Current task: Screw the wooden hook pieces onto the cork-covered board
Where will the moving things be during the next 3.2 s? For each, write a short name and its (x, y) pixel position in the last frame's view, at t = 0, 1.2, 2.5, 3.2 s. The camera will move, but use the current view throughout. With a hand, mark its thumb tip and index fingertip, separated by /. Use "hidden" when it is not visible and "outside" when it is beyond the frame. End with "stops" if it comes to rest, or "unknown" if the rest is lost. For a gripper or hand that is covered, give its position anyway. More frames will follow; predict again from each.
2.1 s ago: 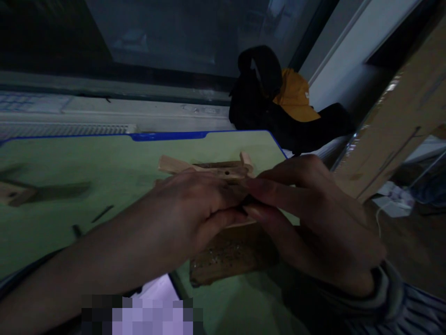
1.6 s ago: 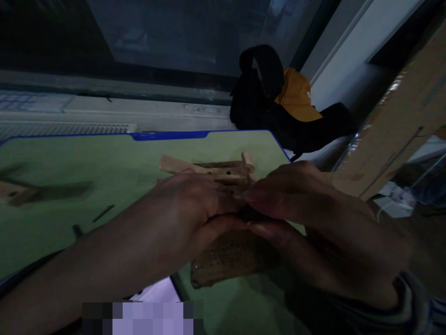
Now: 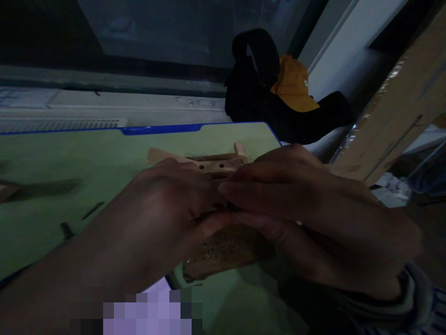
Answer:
black-handled screwdriver: (230, 206) (238, 198) (232, 204) (239, 201)
left hand: (237, 208)/(244, 220) (237, 212)/(239, 218) (233, 215)/(252, 210) (224, 205)/(243, 215)
right hand: (246, 215)/(226, 201) (242, 222)/(231, 188) (237, 221)/(226, 196) (227, 221)/(228, 199)

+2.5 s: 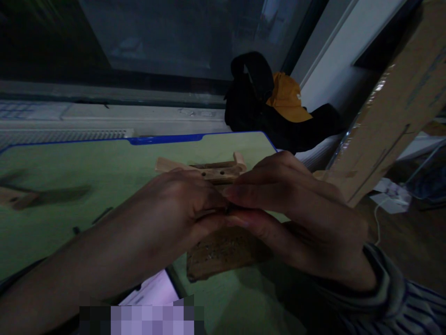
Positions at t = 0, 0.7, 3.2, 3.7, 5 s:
black-handled screwdriver: (231, 207) (237, 204) (265, 210) hidden hidden
left hand: (233, 218)/(250, 213) (224, 209)/(242, 218) (176, 228)/(168, 208) (111, 261)/(121, 277) unknown
right hand: (235, 220)/(227, 199) (228, 220)/(228, 201) (258, 229)/(256, 209) (258, 248)/(247, 232) (58, 279)/(23, 218)

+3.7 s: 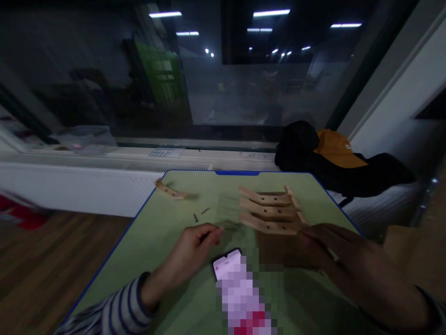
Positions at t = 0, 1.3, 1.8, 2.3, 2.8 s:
wooden hook piece: (171, 192) (196, 196) (219, 208) (243, 208) (266, 219)
left hand: (220, 231)/(219, 245) (165, 173)/(171, 193) (210, 206)/(211, 203) (232, 207)/(232, 199) (255, 230)/(251, 210)
right hand: (308, 241)/(299, 236) (221, 221)/(218, 196) (260, 215)/(244, 209) (283, 227)/(271, 213) (323, 236)/(318, 217)

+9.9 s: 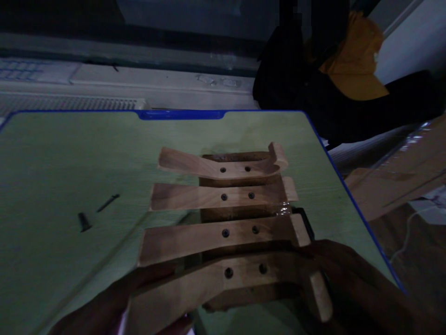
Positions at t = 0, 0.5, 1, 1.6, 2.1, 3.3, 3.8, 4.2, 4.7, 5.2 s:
short dark screw: (84, 221) (84, 221) (84, 221) (84, 221) (84, 221) (78, 217) (70, 241) outside hidden hidden
smartphone with lit screen: hidden outside outside outside outside (176, 325) stops

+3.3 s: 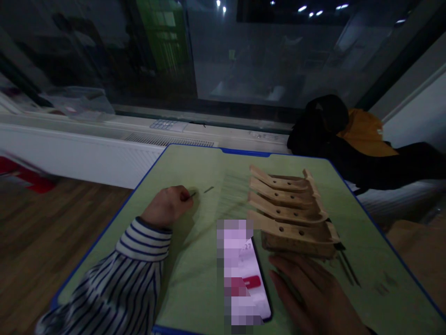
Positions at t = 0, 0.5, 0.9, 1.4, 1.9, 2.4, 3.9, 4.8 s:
wooden hook piece: (289, 232) (289, 232) (289, 232) (289, 232) (289, 232) (284, 230) (277, 231) (283, 231)
short dark screw: (192, 195) (200, 200) (241, 218) (296, 228) hidden hidden hidden (282, 229)
left hand: (192, 199)/(189, 203) (204, 203)/(203, 203) (242, 218)/(241, 223) (297, 238)/(296, 254) (239, 200)/(238, 200) (252, 228)/(249, 209) (256, 231)/(253, 213) (253, 232)/(251, 208)
right hand: (280, 278)/(269, 263) (288, 278)/(273, 264) (296, 281)/(279, 268) (324, 260)/(306, 238) (329, 224)/(314, 205) (306, 223)/(293, 217) (285, 238)/(282, 237) (295, 234)/(290, 232)

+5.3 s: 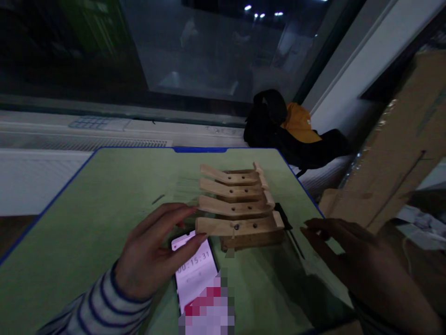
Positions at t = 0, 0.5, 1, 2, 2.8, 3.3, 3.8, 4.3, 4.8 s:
black-handled screwdriver: (288, 226) (278, 215) (324, 198) (254, 205) (253, 205) (252, 207) (253, 206) stops
wooden hook piece: (242, 226) (242, 226) (242, 227) (241, 226) (240, 227) (241, 226) (241, 227) (252, 230) (252, 230)
left hand: (199, 230)/(196, 210) (191, 227)/(193, 212) (202, 233)/(201, 215) (204, 236)/(203, 216) (202, 236)/(203, 217) (202, 235)/(202, 218) (199, 230)/(198, 212) (232, 217)/(240, 205) (252, 227)/(249, 221)
right hand: (312, 236)/(307, 229) (280, 219)/(279, 206) (325, 199)/(322, 176) (265, 210)/(256, 184) (262, 209)/(253, 186) (262, 216)/(249, 196) (260, 217)/(249, 197) (262, 217)/(251, 197) (262, 213)/(255, 193)

